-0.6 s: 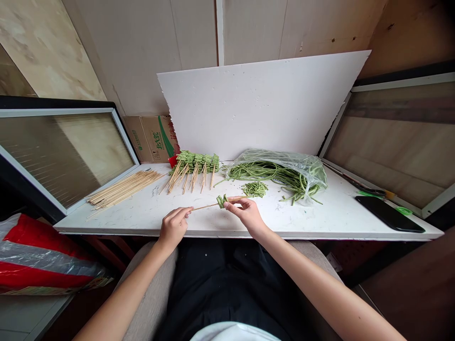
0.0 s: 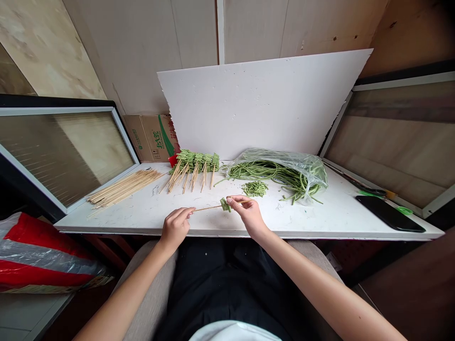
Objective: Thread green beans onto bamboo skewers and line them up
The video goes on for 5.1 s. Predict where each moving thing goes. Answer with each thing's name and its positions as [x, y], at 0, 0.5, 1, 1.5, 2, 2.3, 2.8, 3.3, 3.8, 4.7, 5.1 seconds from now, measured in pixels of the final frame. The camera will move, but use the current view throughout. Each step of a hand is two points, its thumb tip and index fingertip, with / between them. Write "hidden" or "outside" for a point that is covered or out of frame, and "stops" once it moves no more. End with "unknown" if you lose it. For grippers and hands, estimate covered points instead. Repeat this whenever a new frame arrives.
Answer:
right hand: [228, 200]/[228, 201] [225, 204]/[227, 204] [224, 203]/[227, 204] [240, 205]/[240, 204] [245, 191]/[244, 194] [244, 194]/[241, 198] stops

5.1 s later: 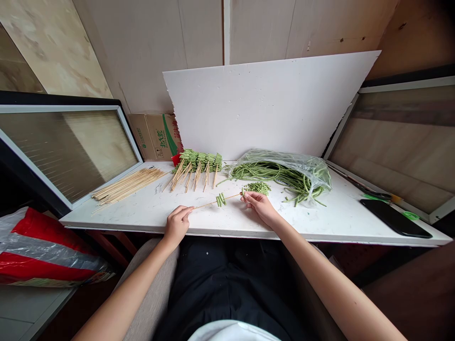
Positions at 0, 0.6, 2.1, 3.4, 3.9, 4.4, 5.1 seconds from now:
bamboo skewer with green bean pieces: [218, 201] [218, 202] [224, 203] [228, 207] [228, 206] [227, 204] [200, 195]
short green bean piece: [243, 194] [242, 196] [247, 195] [239, 205] [237, 202] [235, 201] hidden
left hand: [186, 213]/[195, 208] [183, 215]/[196, 211] [187, 218]/[200, 212] [192, 217]/[204, 212] [194, 218]/[205, 214] [195, 216]/[204, 213] [173, 206]/[178, 204]
right hand: [246, 194]/[242, 197] [245, 195]/[241, 201] [248, 194]/[246, 199] [240, 203]/[240, 207] [237, 206]/[237, 206] [236, 206]/[236, 206] [239, 202]/[236, 209]

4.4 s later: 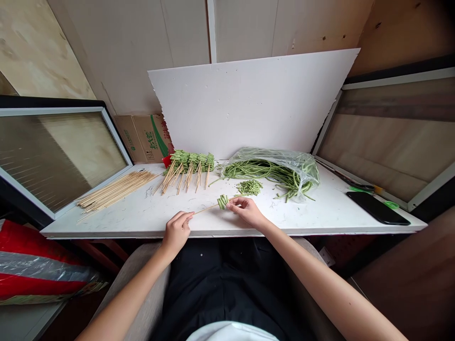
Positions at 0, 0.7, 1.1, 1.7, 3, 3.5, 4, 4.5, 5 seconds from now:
bamboo skewer with green bean pieces: [218, 204] [191, 196] [191, 199] [195, 198] [193, 198] [192, 197] [191, 198] [192, 201] [193, 203]
long green bean: hidden hidden hidden hidden hidden hidden [259, 161] [251, 147] [242, 131]
left hand: [186, 217]/[196, 214] [164, 208]/[169, 206] [164, 209]/[169, 207] [167, 208]/[171, 208] stops
right hand: [227, 205]/[227, 205] [230, 201]/[228, 208] [233, 198]/[232, 199] [277, 172]/[270, 168] [267, 173]/[272, 167] [274, 164]/[272, 166] [267, 159]/[265, 161] [259, 140]/[260, 142] [265, 105]/[266, 111]

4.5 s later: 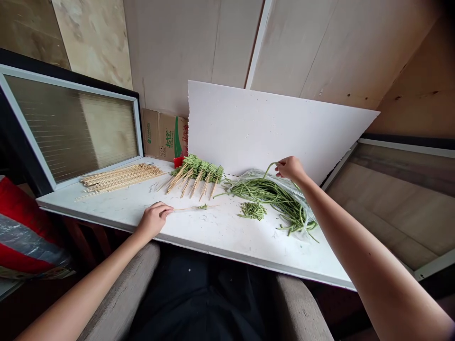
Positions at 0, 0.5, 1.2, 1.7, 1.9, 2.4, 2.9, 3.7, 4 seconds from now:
bamboo skewer with green bean pieces: [196, 208] [195, 211] [183, 213] stops
long green bean: [266, 171] [264, 155] [229, 180] [191, 181] [190, 195] [187, 211] [179, 220] [180, 219] [173, 220]
left hand: [169, 209]/[174, 211] [168, 211]/[171, 213] [223, 178]/[226, 184] [205, 187]/[201, 189] [205, 201]/[204, 204] [223, 209]/[226, 213] [225, 211]/[227, 210] [223, 213]/[228, 218] [216, 201]/[221, 199]
right hand: [275, 167]/[276, 169] [293, 139]/[292, 144] [232, 183]/[227, 176] [242, 202]/[240, 197] [237, 206]/[237, 204] [232, 210]/[232, 204] [231, 212]/[228, 209] [237, 207]/[234, 211] [255, 198]/[256, 198]

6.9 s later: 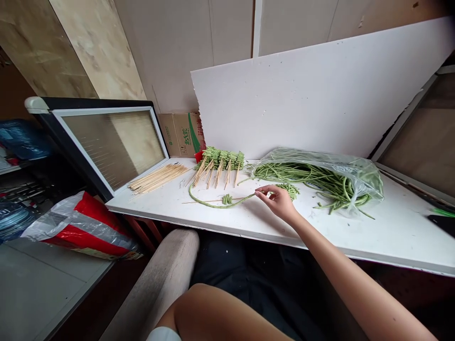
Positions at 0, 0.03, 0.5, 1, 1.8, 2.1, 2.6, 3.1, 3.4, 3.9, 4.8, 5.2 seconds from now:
long green bean: [215, 207] [215, 206] [215, 207] [215, 205] [205, 202] [207, 201] [204, 205] [205, 208] [204, 203] [205, 203] [202, 209] [202, 207]
right hand: [256, 192]/[256, 193] [256, 192]/[256, 193] [256, 192]/[256, 193] [258, 192]/[256, 192] [249, 199]/[247, 200] [251, 200]/[247, 207] [252, 205]/[255, 204] [248, 200]/[246, 200] [247, 201]/[246, 197] [250, 201]/[245, 204] [256, 198]/[257, 200] [255, 196]/[256, 200]

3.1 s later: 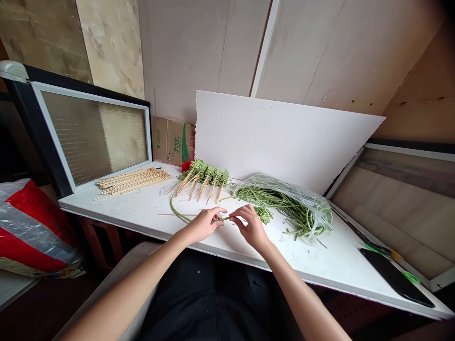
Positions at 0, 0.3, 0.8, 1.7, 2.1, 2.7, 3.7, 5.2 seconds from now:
left hand: [224, 222]/[228, 214] [223, 215]/[224, 215] [226, 221]/[228, 224] [223, 215]/[225, 215] [223, 219]/[227, 215] [223, 218]/[223, 217] [219, 222]/[223, 225] [221, 219]/[224, 218]
right hand: [231, 217]/[229, 217] [231, 219]/[229, 215] [233, 219]/[228, 222] [237, 217]/[237, 218] [236, 215]/[236, 218] [231, 218]/[230, 216] [241, 214]/[240, 217] [229, 221]/[229, 219]

